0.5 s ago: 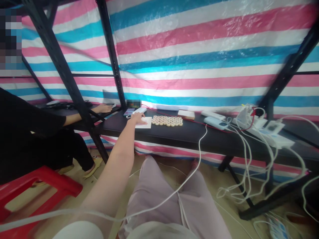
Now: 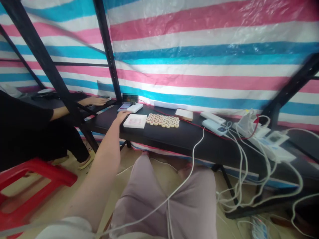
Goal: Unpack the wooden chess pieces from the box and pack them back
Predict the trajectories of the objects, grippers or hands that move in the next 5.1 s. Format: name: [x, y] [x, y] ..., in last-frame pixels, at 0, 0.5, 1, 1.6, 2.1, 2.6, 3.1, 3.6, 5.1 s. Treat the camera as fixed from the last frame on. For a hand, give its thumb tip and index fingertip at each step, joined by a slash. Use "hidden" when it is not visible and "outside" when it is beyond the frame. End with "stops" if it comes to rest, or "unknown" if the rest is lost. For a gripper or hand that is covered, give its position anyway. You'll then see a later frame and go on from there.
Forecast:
round wooden chess piece: [149, 121] [149, 121] hidden hidden [150, 123] [150, 120] [135, 117] [138, 115] hidden

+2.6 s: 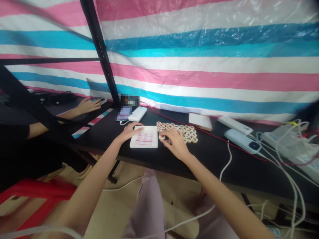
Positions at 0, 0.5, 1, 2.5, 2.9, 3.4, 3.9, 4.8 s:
round wooden chess piece: [161, 137] [140, 130] [144, 128] hidden hidden hidden hidden [139, 131]
round wooden chess piece: hidden hidden hidden hidden [163, 133] [155, 130] [148, 130] [148, 130]
left hand: [143, 129]/[143, 127] [139, 123]/[141, 125] [142, 127]/[144, 125] [145, 132]/[146, 125] [145, 132]/[146, 127] [144, 131]/[146, 128] [144, 131]/[146, 128] [140, 127]/[142, 120]
right hand: [162, 139]/[161, 135] [141, 131]/[137, 128] [147, 129]/[144, 130] [160, 129]/[158, 129] [164, 135]/[165, 134] [154, 130]/[155, 129] [157, 128]/[155, 129] [161, 132]/[161, 133]

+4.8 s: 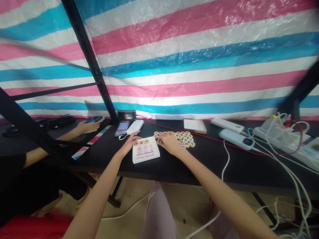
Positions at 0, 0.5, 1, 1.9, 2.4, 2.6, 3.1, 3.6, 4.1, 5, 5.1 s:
round wooden chess piece: [159, 141] [152, 140] stops
round wooden chess piece: hidden hidden hidden [156, 135] [142, 144] [140, 144] [138, 145] stops
left hand: [139, 139]/[140, 132] [141, 141]/[142, 131] [142, 139]/[143, 133] [137, 136]/[137, 142] stops
right hand: [160, 141]/[160, 142] [153, 141]/[153, 141] [157, 136]/[155, 137] [155, 137]/[155, 136] [142, 146]/[140, 148] [141, 147]/[139, 147] [139, 146]/[138, 146] [141, 147]/[139, 146] [141, 148]/[139, 150] [157, 138]/[158, 138] [158, 137]/[158, 138]

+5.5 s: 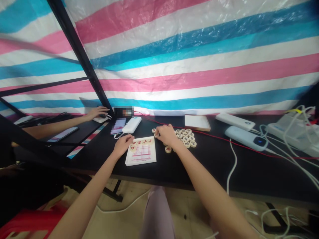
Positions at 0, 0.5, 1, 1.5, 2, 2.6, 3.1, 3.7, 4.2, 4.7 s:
round wooden chess piece: [157, 134] [140, 147] stops
round wooden chess piece: hidden hidden hidden [159, 133] [144, 145] stops
round wooden chess piece: [154, 131] [154, 131] [154, 131] [154, 131] [154, 131] [154, 131] [155, 135] [156, 135] [152, 145] [151, 145]
right hand: [158, 134]/[157, 135] [141, 151]/[141, 149] [142, 144]/[141, 146] [159, 134]/[159, 136] [143, 147]/[144, 145] [153, 132]/[150, 130] [156, 135]/[158, 136] [155, 135]/[157, 135] [151, 148]/[153, 148] [158, 130]/[158, 131]

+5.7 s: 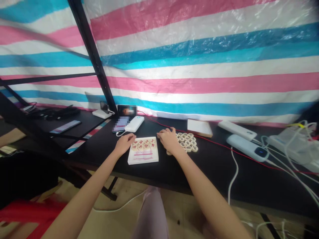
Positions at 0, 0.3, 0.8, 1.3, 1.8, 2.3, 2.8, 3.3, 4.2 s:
round wooden chess piece: [159, 135] [159, 135] [133, 154] stops
round wooden chess piece: hidden hidden hidden hidden hidden [166, 135] [141, 148] [139, 152] [140, 152]
right hand: [160, 137]/[158, 137] [157, 136]/[157, 136] [131, 157]/[133, 157] [146, 141]/[144, 139] [166, 136]/[164, 134] [167, 135]/[166, 135] [142, 150]/[140, 139] [141, 153]/[141, 155] [153, 139]/[154, 139]

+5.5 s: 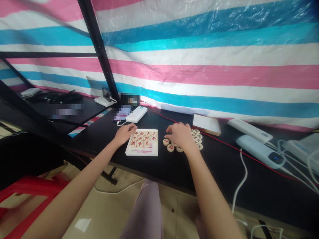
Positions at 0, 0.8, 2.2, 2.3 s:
round wooden chess piece: [166, 141] [164, 138] [154, 144] [154, 144]
right hand: [165, 135]/[166, 133] [161, 140]/[162, 138] [168, 140]/[170, 139] [166, 137]/[169, 137]

